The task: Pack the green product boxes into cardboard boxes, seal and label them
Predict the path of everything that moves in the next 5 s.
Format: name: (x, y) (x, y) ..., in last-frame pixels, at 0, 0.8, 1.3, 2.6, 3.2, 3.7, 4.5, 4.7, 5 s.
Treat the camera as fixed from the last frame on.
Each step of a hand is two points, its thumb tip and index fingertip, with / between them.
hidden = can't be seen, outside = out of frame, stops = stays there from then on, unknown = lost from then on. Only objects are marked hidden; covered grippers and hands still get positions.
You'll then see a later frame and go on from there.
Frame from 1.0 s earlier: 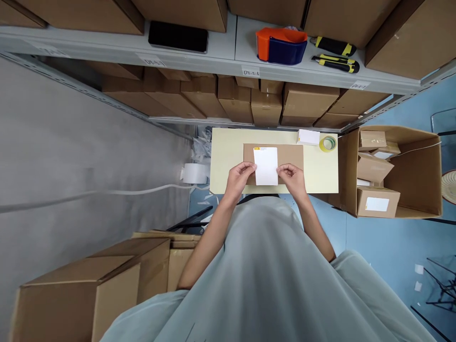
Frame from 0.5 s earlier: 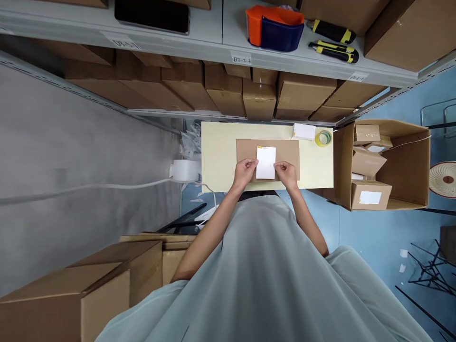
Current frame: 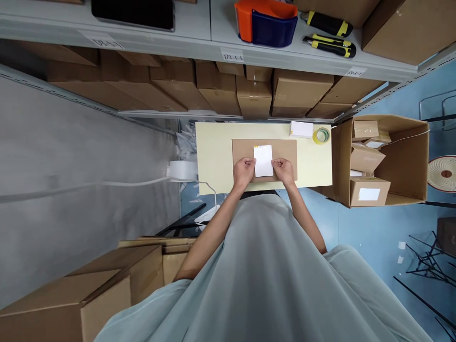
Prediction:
white shipping label: (263, 161) (264, 161) (263, 160) (262, 158) (262, 159) (259, 152) (259, 158) (258, 157) (248, 155)
brown cardboard box: (271, 157) (271, 157) (271, 157) (271, 157) (271, 157) (260, 158) (252, 164) (253, 162) (247, 157)
left hand: (254, 160)/(255, 162) (254, 159)/(255, 162) (254, 159)/(255, 162) (258, 162)/(259, 147) (257, 188)/(258, 171) (258, 160)/(260, 145) (245, 172)/(244, 157) (236, 171)/(227, 156) (233, 166)/(216, 155)
right hand: (272, 161)/(271, 165) (272, 161)/(271, 164) (272, 162)/(270, 165) (266, 160)/(267, 147) (271, 185)/(267, 171) (262, 154)/(264, 140) (275, 166)/(284, 154) (285, 168)/(295, 158) (275, 161)/(282, 148)

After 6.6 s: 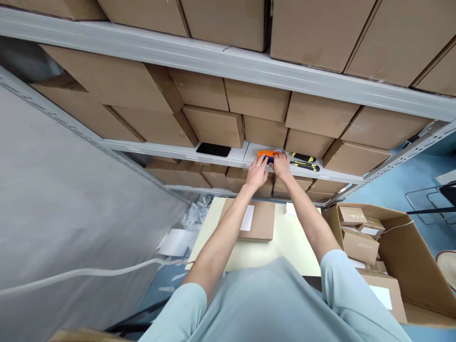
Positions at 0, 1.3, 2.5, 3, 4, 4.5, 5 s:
orange and blue tape dispenser: (270, 158) (276, 233) (297, 243) (294, 236) (294, 234) (291, 245) (303, 240)
left hand: (266, 172)/(268, 158) (257, 230)/(257, 229) (260, 251)/(259, 252) (259, 244)/(259, 244) (279, 216)/(269, 206) (284, 227)/(280, 212) (280, 243)/(281, 228)
right hand: (270, 163)/(274, 157) (274, 245)/(276, 238) (297, 252)/(300, 249) (294, 244)/(297, 243) (294, 243)/(296, 241) (293, 251)/(292, 249) (307, 244)/(307, 244)

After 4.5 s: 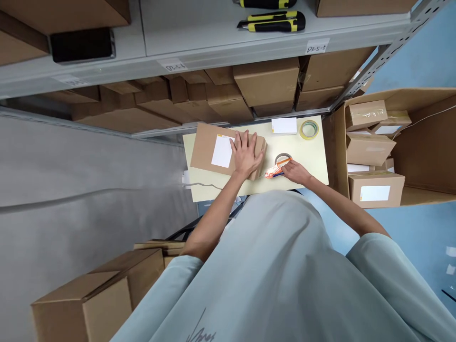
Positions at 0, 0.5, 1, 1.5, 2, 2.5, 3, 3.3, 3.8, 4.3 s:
white shipping label: (222, 151) (224, 156) (227, 160) (227, 161) (230, 157) (233, 153) (234, 153) (233, 153) (233, 154) (233, 157)
brown cardboard box: (227, 151) (229, 157) (230, 158) (226, 163) (230, 162) (233, 158) (233, 156) (234, 156) (235, 157) (235, 160)
orange and blue tape dispenser: (279, 166) (293, 159) (278, 159) (262, 181) (265, 185) (276, 174) (273, 174) (274, 174) (273, 172) (300, 137)
left hand: (264, 151)/(256, 134) (263, 169)/(263, 152) (261, 181)/(262, 163) (230, 147)/(208, 146) (241, 149)/(220, 140) (243, 147)/(222, 140) (254, 152)/(225, 138) (256, 152)/(230, 136) (256, 156)/(230, 136) (255, 160)/(232, 138)
right hand: (282, 171)/(282, 170) (298, 162)/(298, 162) (283, 160)/(282, 159) (271, 181)/(265, 179) (273, 186)/(270, 185) (282, 174)/(280, 174) (279, 179)/(277, 174) (281, 179)/(276, 173) (278, 175)/(276, 171) (298, 147)/(302, 139)

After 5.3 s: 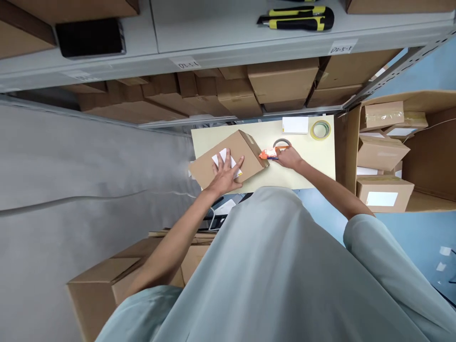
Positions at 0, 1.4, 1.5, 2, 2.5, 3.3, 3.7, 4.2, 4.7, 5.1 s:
white shipping label: (225, 162) (220, 171) (219, 172) (209, 176) (217, 170) (218, 171) (220, 172) (219, 174) (222, 175) (215, 177)
brown cardboard box: (227, 162) (220, 165) (219, 165) (218, 165) (226, 165) (226, 165) (226, 166) (225, 165) (230, 167) (225, 169)
orange and blue tape dispenser: (274, 151) (262, 154) (263, 158) (262, 170) (274, 161) (267, 169) (269, 169) (274, 163) (277, 138) (265, 137)
left hand: (241, 185)/(242, 158) (257, 178)/(256, 172) (250, 174)/(249, 166) (232, 154)/(207, 142) (247, 165)/(232, 143) (248, 163)/(231, 143) (248, 160)/(228, 142) (247, 160)/(231, 143) (250, 165)/(237, 146) (248, 158)/(234, 139)
right hand: (272, 159)/(278, 150) (266, 159)/(267, 154) (264, 164)/(265, 160) (265, 179)/(265, 172) (274, 169)/(275, 162) (264, 174)/(271, 173) (264, 175)/(271, 175) (268, 169)/(276, 169) (265, 147)/(275, 148) (258, 149)/(270, 142)

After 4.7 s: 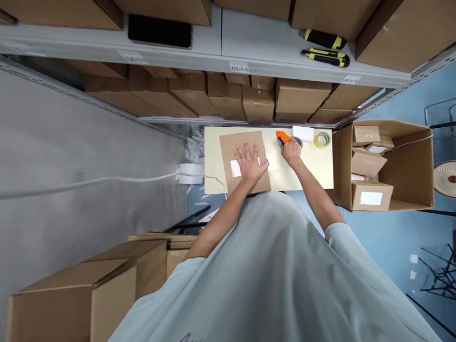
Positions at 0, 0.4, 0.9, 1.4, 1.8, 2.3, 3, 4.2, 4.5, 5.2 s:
white shipping label: (239, 167) (237, 166) (244, 163) (244, 163) (244, 163) (244, 165) (245, 165) (242, 166) (244, 150) (250, 138)
brown cardboard box: (244, 162) (243, 162) (242, 163) (242, 163) (242, 163) (242, 161) (244, 161) (242, 163) (246, 157) (261, 156)
orange and blue tape dispenser: (288, 141) (281, 138) (270, 63) (259, 36) (263, 37) stops
left hand: (264, 161)/(254, 144) (267, 153)/(256, 135) (260, 69)/(268, 58) (253, 53)/(257, 19) (242, 162)/(229, 150) (258, 175)/(248, 163) (261, 175)/(253, 163) (226, 176)/(229, 181) (223, 176)/(232, 177) (234, 153)/(237, 148)
right hand: (279, 147)/(285, 149) (276, 146)/(285, 142) (268, 76)/(274, 63) (265, 42)/(268, 23) (281, 155)/(279, 150) (272, 181)/(272, 173) (269, 161)/(268, 164) (264, 167)/(261, 167) (272, 165)/(265, 160) (280, 151)/(276, 152)

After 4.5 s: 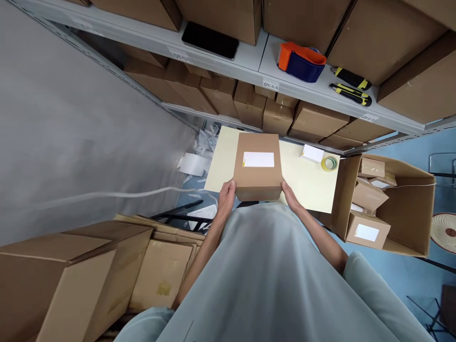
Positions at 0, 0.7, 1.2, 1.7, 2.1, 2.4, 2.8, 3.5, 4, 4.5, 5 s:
white shipping label: (259, 160) (267, 150) (273, 142) (263, 162) (262, 162) (259, 164) (272, 165) (383, 232) (453, 232) (444, 222) (446, 220)
brown cardboard box: (258, 166) (272, 168) (267, 162) (264, 161) (262, 161) (261, 164) (272, 166) (380, 230) (449, 229) (443, 221) (447, 220)
left hand: (233, 180)/(239, 182) (249, 160)/(251, 156) (243, 158)/(239, 149) (238, 169)/(230, 167) (243, 170)/(242, 170) (235, 161)/(231, 160) (247, 161)/(246, 156) (342, 213)/(337, 196) (415, 227)/(404, 206) (389, 212)/(383, 207) (358, 210)/(357, 210)
right hand: (282, 181)/(274, 172) (292, 169)/(287, 168) (281, 181)/(282, 168) (284, 171)/(283, 168) (287, 156)/(290, 156) (289, 175)/(289, 177) (294, 188)/(294, 178) (382, 258)/(379, 246) (441, 244)/(435, 235) (442, 223)/(435, 216) (377, 215)/(367, 208)

